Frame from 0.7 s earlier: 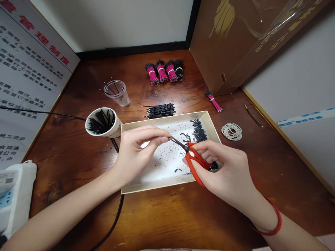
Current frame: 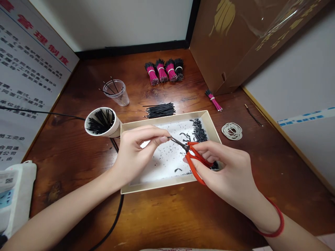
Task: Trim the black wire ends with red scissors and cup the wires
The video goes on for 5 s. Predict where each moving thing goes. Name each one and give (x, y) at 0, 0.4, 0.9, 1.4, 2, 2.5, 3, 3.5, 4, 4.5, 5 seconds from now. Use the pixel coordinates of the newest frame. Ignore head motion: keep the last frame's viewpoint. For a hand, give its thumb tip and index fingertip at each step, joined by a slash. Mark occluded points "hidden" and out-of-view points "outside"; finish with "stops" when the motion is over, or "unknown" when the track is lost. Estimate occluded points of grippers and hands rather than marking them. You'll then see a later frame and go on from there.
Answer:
red-handled scissors: (193, 153) (192, 154) (192, 154) (193, 153) (192, 154) (193, 153) (191, 153) (192, 142) (206, 143) (201, 148) (214, 152)
short black wire: (169, 137) (169, 138) (169, 137) (169, 137) (169, 137) (169, 137) (169, 137) (175, 143) (172, 139) (169, 168) (172, 172)
short black wire: hidden hidden hidden hidden hidden hidden hidden hidden (177, 144) (167, 137) (167, 139)
left hand: (167, 136)/(172, 140) (166, 136)/(173, 140) (166, 137)/(173, 139) (165, 135)/(172, 140) (166, 136)/(173, 139) (166, 136)/(173, 140) (165, 135)/(173, 140) (172, 143)/(176, 147) (173, 141)/(174, 142) (186, 155)/(181, 158) (182, 157)/(182, 159)
right hand: (192, 156)/(194, 156) (189, 157)/(192, 155) (190, 156)/(192, 155) (190, 156)/(193, 155) (189, 156)/(192, 156) (192, 156)/(194, 157) (188, 156)/(192, 155) (184, 150)/(189, 139) (188, 145)/(200, 138) (174, 153)/(189, 146) (182, 155)/(192, 150)

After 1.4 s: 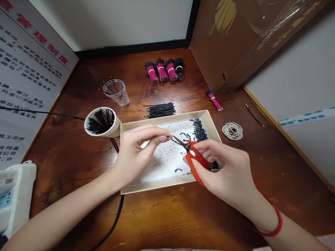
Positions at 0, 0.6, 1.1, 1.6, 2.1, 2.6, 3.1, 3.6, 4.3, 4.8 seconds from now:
red-handled scissors: (193, 153) (192, 154) (193, 153) (191, 153) (192, 142) (206, 143) (201, 148) (215, 152) (217, 153) (218, 153)
short black wire: (169, 137) (169, 137) (169, 137) (169, 137) (175, 143) (172, 139) (169, 168) (172, 172) (170, 177) (166, 177)
short black wire: hidden hidden hidden hidden hidden (177, 144) (167, 137) stops
left hand: (165, 135)/(173, 140) (166, 136)/(173, 139) (166, 136)/(173, 140) (165, 135)/(173, 140) (172, 143)/(177, 147) (173, 141)/(174, 142) (186, 155)/(181, 158) (183, 157)/(183, 159) (183, 160)/(181, 158) (187, 164)/(178, 160)
right hand: (190, 156)/(193, 155) (189, 156)/(193, 156) (192, 156)/(194, 157) (188, 156)/(192, 155) (184, 150)/(190, 139) (188, 145)/(201, 138) (174, 154)/(190, 146) (182, 155)/(193, 150) (183, 160)/(195, 154) (184, 161)/(196, 156)

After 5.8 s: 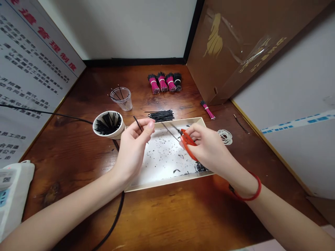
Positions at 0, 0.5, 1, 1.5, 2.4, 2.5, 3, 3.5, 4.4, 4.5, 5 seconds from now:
red-handled scissors: (186, 140) (184, 149) (188, 152) stops
short black wire: (140, 127) (143, 135) (152, 141) (152, 142) (153, 142) (153, 141) (155, 143) stops
short black wire: (173, 135) (163, 141) (169, 136) (169, 136) stops
left hand: (154, 121)/(155, 121) (170, 135)/(167, 132) (168, 138)/(174, 136) (168, 138)/(174, 136) (169, 139)/(176, 137) (169, 139)/(176, 138) (167, 139)/(176, 140) (166, 139)/(172, 140) stops
right hand: (180, 144)/(184, 143) (175, 157)/(184, 151) (187, 154)/(187, 151) (186, 155)/(186, 152) stops

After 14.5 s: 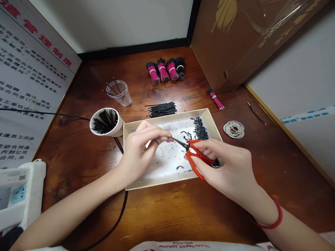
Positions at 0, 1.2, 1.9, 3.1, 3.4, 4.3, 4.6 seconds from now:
short black wire: (157, 142) (157, 142) (157, 142) (147, 143) stops
left hand: (162, 136)/(173, 141) (161, 137)/(174, 140) (162, 137)/(174, 142) (169, 139)/(172, 136) stops

